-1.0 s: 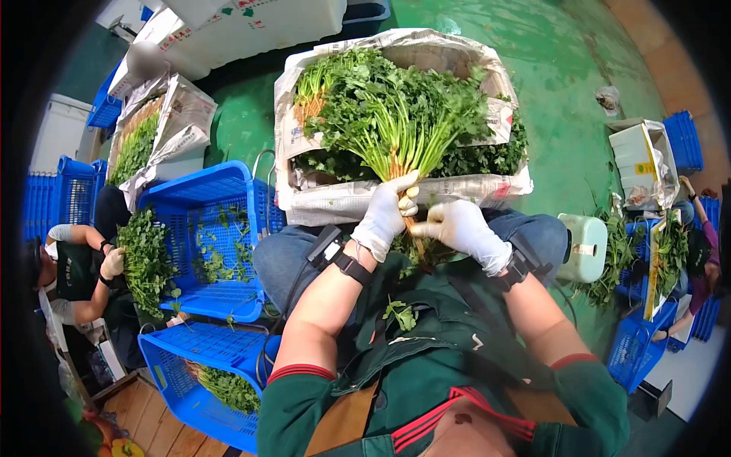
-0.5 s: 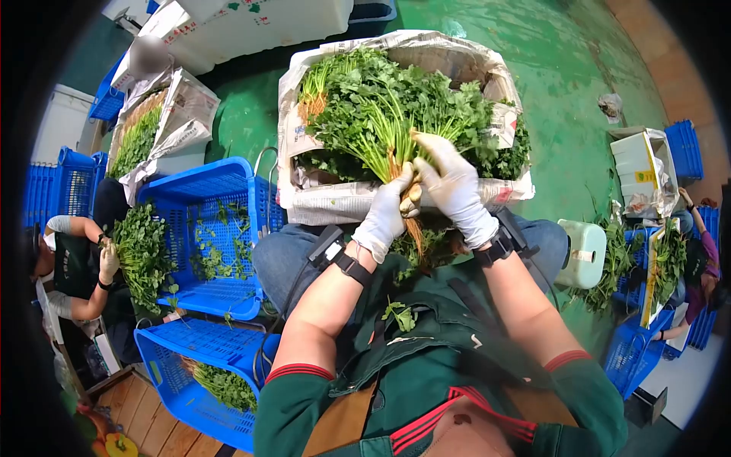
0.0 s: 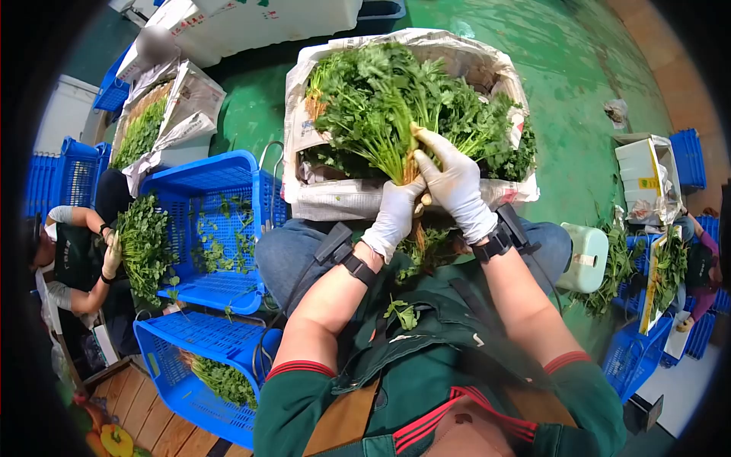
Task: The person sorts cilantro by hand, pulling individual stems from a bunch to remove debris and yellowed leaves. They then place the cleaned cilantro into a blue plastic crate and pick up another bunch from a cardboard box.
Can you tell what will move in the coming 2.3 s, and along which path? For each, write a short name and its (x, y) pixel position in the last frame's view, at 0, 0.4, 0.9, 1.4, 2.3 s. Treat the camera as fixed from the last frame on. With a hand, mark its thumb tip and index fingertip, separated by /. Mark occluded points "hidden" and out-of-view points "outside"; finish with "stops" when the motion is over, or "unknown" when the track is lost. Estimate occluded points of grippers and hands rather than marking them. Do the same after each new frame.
bunch of cilantro with roots: (391, 139) (393, 140) (406, 142) (403, 140) (397, 138)
right hand: (422, 152)/(423, 132) (425, 152)/(426, 128) (428, 213)/(444, 210) (462, 95)/(458, 96) (447, 137)/(443, 146)

